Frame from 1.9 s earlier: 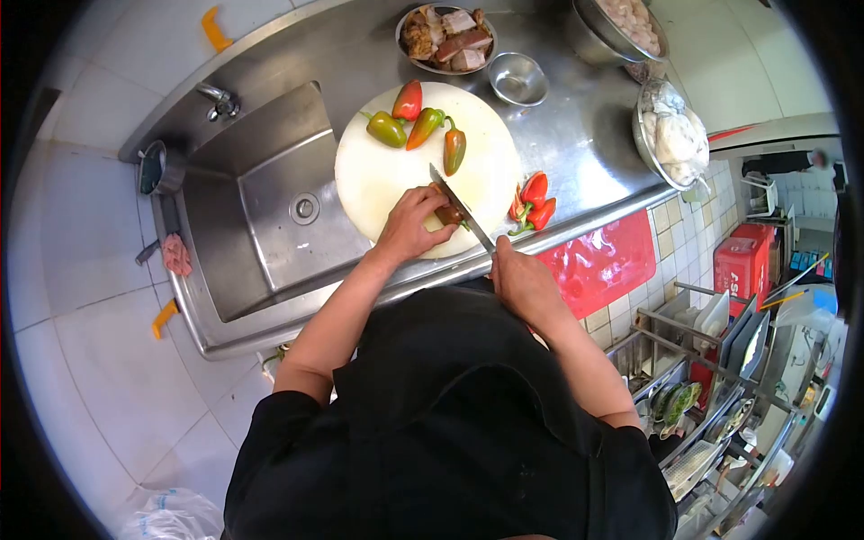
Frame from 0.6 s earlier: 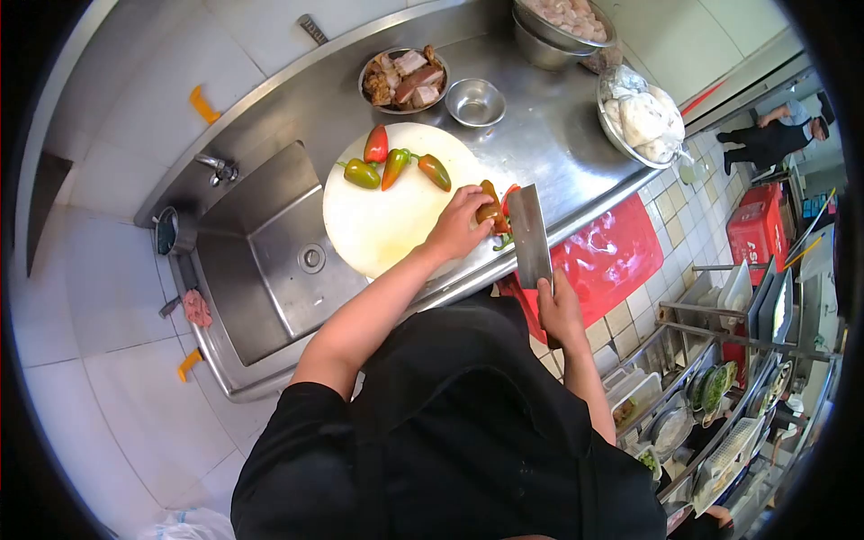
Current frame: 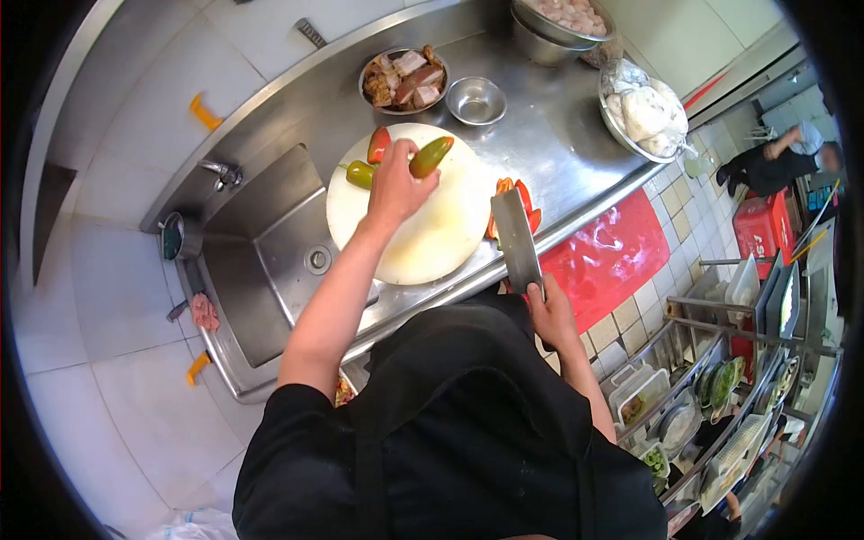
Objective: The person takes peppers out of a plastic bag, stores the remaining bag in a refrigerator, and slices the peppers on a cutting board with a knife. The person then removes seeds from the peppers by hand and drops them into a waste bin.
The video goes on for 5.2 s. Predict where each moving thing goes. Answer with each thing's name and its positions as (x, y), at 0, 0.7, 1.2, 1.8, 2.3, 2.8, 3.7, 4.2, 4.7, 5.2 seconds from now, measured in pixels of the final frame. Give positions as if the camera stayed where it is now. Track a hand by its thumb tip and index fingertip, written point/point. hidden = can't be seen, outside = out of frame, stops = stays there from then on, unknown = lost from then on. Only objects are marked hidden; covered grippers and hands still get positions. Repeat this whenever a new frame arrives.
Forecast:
cleaver with wooden handle: (518, 250) (460, 245) (448, 244) (438, 239) (504, 222) (481, 245) (453, 243) (445, 240) (436, 233) (491, 226)
long green-orange pepper: (431, 157) (432, 239) (432, 242) (432, 240) (457, 224) (478, 210) stops
tapered orange-green pepper: (392, 178) (392, 178) (392, 178) (392, 178) (392, 178) (410, 195) (414, 237) (409, 234) (404, 228) (427, 207)
left hand: (435, 171)/(417, 149) (431, 249)/(427, 228) (431, 248)/(425, 229) (431, 252)/(426, 232) (460, 229)/(456, 211) (407, 204)/(406, 178) (430, 247)/(422, 224) (430, 248)/(424, 221) (430, 248)/(425, 224) (448, 227)/(445, 209)
right hand: (534, 282)/(535, 276) (486, 270)/(494, 265) (477, 268)/(486, 267) (468, 259)/(471, 256) (516, 251)/(523, 253) (501, 269)/(506, 265) (479, 271)/(488, 267) (476, 268)/(482, 267) (468, 262)/(467, 255) (508, 259)/(513, 255)

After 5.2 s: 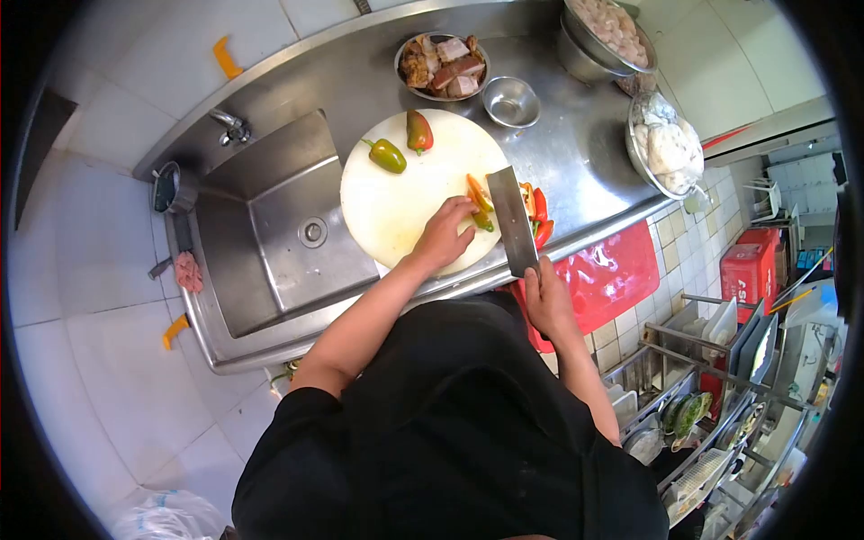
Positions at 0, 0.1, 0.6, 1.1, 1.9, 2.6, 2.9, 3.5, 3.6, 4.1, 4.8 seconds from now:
cleaver with wooden handle: (516, 232) (511, 238) (495, 241) (475, 249) (460, 242) (530, 224) (533, 245) (491, 243) (487, 244) (463, 246) (462, 241)
tapered orange-green pepper: (479, 208) (485, 165) stops
green pepper: (386, 155) (386, 155) (418, 207) (444, 234) (447, 234) (474, 213) (458, 220) (466, 187) stops
red pepper with green patch: (419, 131) (419, 131) (419, 131) (419, 131) (419, 131) (419, 131) (421, 130) (423, 213) (429, 220) (433, 229) (433, 227)
left hand: (468, 225)/(470, 206) (446, 197)/(449, 177) (420, 222)/(402, 206) (439, 247)/(435, 222) (445, 246)/(443, 221) (477, 227)/(466, 205) (442, 146)/(436, 126) (427, 219)/(414, 197) (435, 228)/(418, 205) (437, 246)/(427, 214) (414, 230)/(390, 192)
right hand: (528, 268)/(532, 264) (528, 275)/(533, 271) (509, 269)/(515, 264) (497, 278)/(503, 275) (484, 273)/(492, 271) (537, 257)/(536, 261) (541, 281)/(544, 282) (506, 271)/(512, 268) (503, 271)/(509, 267) (485, 276)/(493, 275) (483, 274)/(493, 272)

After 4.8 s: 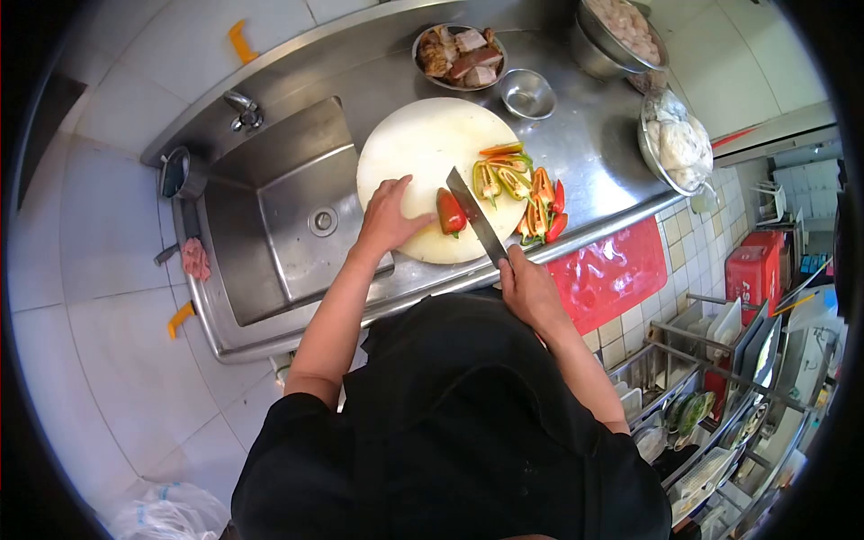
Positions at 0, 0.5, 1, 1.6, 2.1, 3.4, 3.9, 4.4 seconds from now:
cleaver with wooden handle: (482, 227) (484, 227) (490, 228) (483, 235) (480, 230) (481, 232) (488, 149) (455, 116)
red pepper with green patch: (451, 212) (451, 212) (451, 212) (458, 219) (460, 219) (456, 232) (414, 212) (390, 249)
left hand: (432, 215)/(409, 177) (436, 189)/(437, 185) (316, 185)/(292, 155) (457, 233)/(457, 205) (458, 232)/(458, 203) (454, 215)/(437, 199) (393, 204)/(391, 198) (378, 253)/(371, 249)
right hand: (503, 260)/(512, 259) (505, 261)/(514, 260) (509, 260)/(517, 259) (504, 266)/(513, 266) (506, 264)/(514, 266) (503, 259)/(511, 255) (525, 181)/(522, 162) (461, 135)/(453, 117)

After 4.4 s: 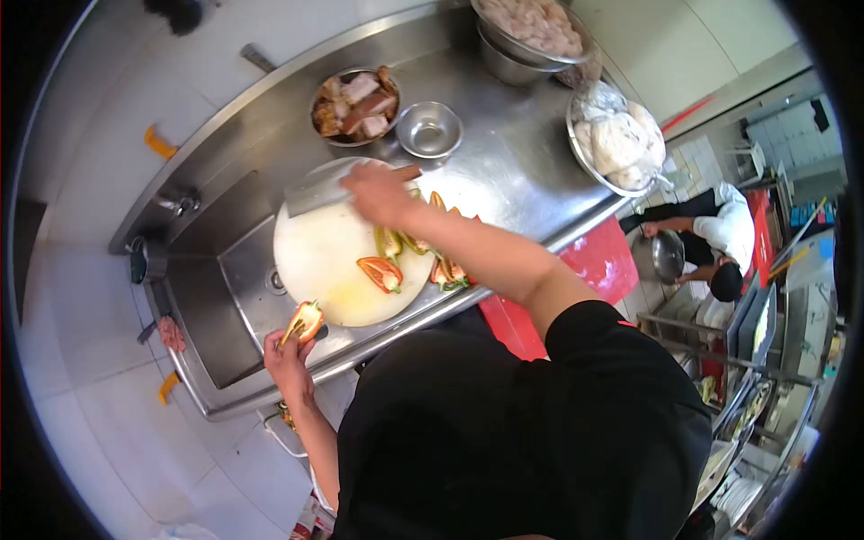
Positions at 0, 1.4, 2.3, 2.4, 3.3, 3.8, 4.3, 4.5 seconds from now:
red pepper with green patch: (304, 324) (232, 453) (235, 499) (242, 493) (232, 477) (233, 476) (228, 491) (222, 486)
left hand: (293, 330)/(288, 327) (227, 464)/(220, 461) (235, 511)/(236, 506) (237, 506)/(236, 500) (226, 485)/(224, 476) (231, 492)/(228, 485) (230, 509)/(224, 505) (227, 503)/(220, 496)
right hand: (349, 202)/(340, 185) (233, 447)/(231, 437) (216, 451)/(226, 456) (215, 457)/(215, 455) (218, 471)/(217, 473) (216, 464)/(218, 468) (217, 470)/(201, 467) (223, 492)/(215, 482)

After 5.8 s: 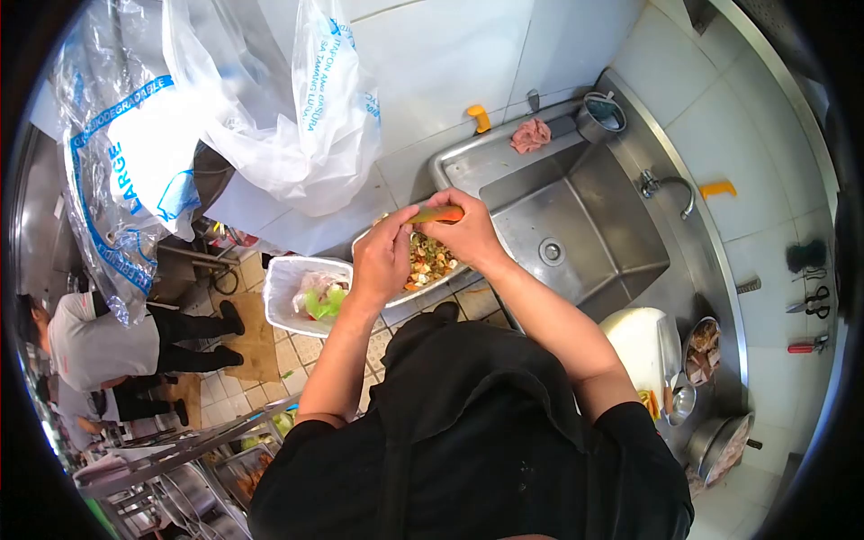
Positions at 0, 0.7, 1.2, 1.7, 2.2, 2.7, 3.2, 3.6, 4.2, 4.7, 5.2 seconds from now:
red pepper with green patch: (436, 215) (439, 220) (393, 241) (603, 291) (648, 352) stops
red pepper half: (627, 398) (627, 398) (627, 398) (627, 398) (629, 398) (634, 367) (600, 312) (577, 285) (559, 270) (514, 261) (400, 245)
left hand: (407, 223)/(413, 204) (408, 224)/(409, 207) (370, 232)/(367, 228) (491, 252)/(491, 234) (516, 247)/(517, 239) (577, 312)/(585, 297) (591, 311)/(591, 299) (565, 279)/(561, 272) (542, 272)/(542, 261) (498, 261)/(496, 252) (380, 232)/(383, 226)
right hand: (420, 220)/(430, 203) (463, 225)/(450, 221) (469, 239)/(479, 214) (616, 297)/(616, 289) (640, 390)/(640, 391) (631, 364)/(637, 360) (589, 310)/(591, 301) (564, 285)/(564, 275) (552, 276)/(560, 272) (519, 257)/(513, 259) (537, 244)/(519, 237)

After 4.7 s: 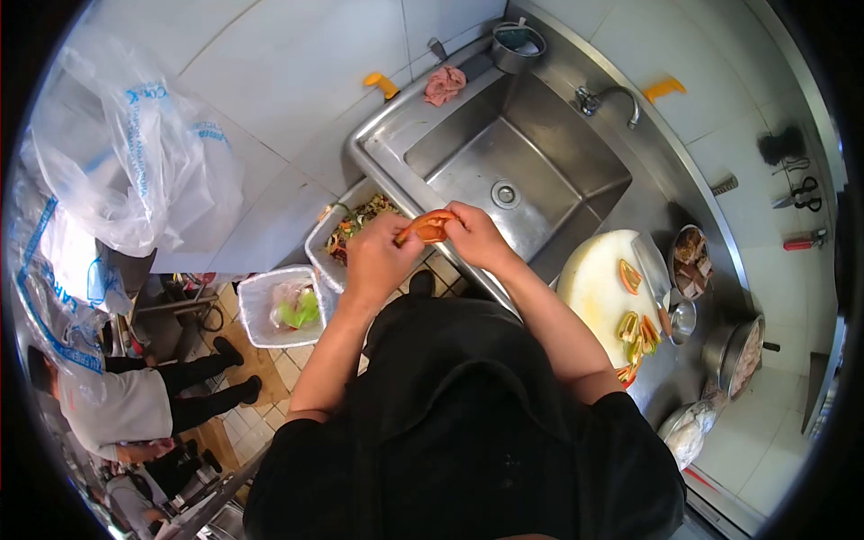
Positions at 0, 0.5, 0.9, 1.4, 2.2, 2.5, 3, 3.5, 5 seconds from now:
green pepper: (629, 327) (629, 327) (629, 327) (629, 327) (629, 327) (632, 322) (605, 329) (614, 300) (523, 242)
red pepper half: (431, 225) (319, 242) (302, 230) (361, 213) (321, 229) (446, 220) (630, 259) stops
left hand: (415, 230)/(409, 221) (299, 235)/(301, 228) (285, 236)/(283, 231) (341, 222)/(338, 208) (302, 232)/(300, 226) (420, 214)/(421, 205) (623, 248)/(621, 242) (622, 296)/(629, 287) (514, 231)/(525, 228)
right hand: (444, 218)/(441, 221) (445, 201)/(424, 200) (388, 207)/(376, 199) (368, 212)/(372, 203) (484, 229)/(490, 207) (636, 317)/(644, 315) (614, 334)/(619, 334) (626, 306)/(633, 296) (536, 237)/(533, 220)

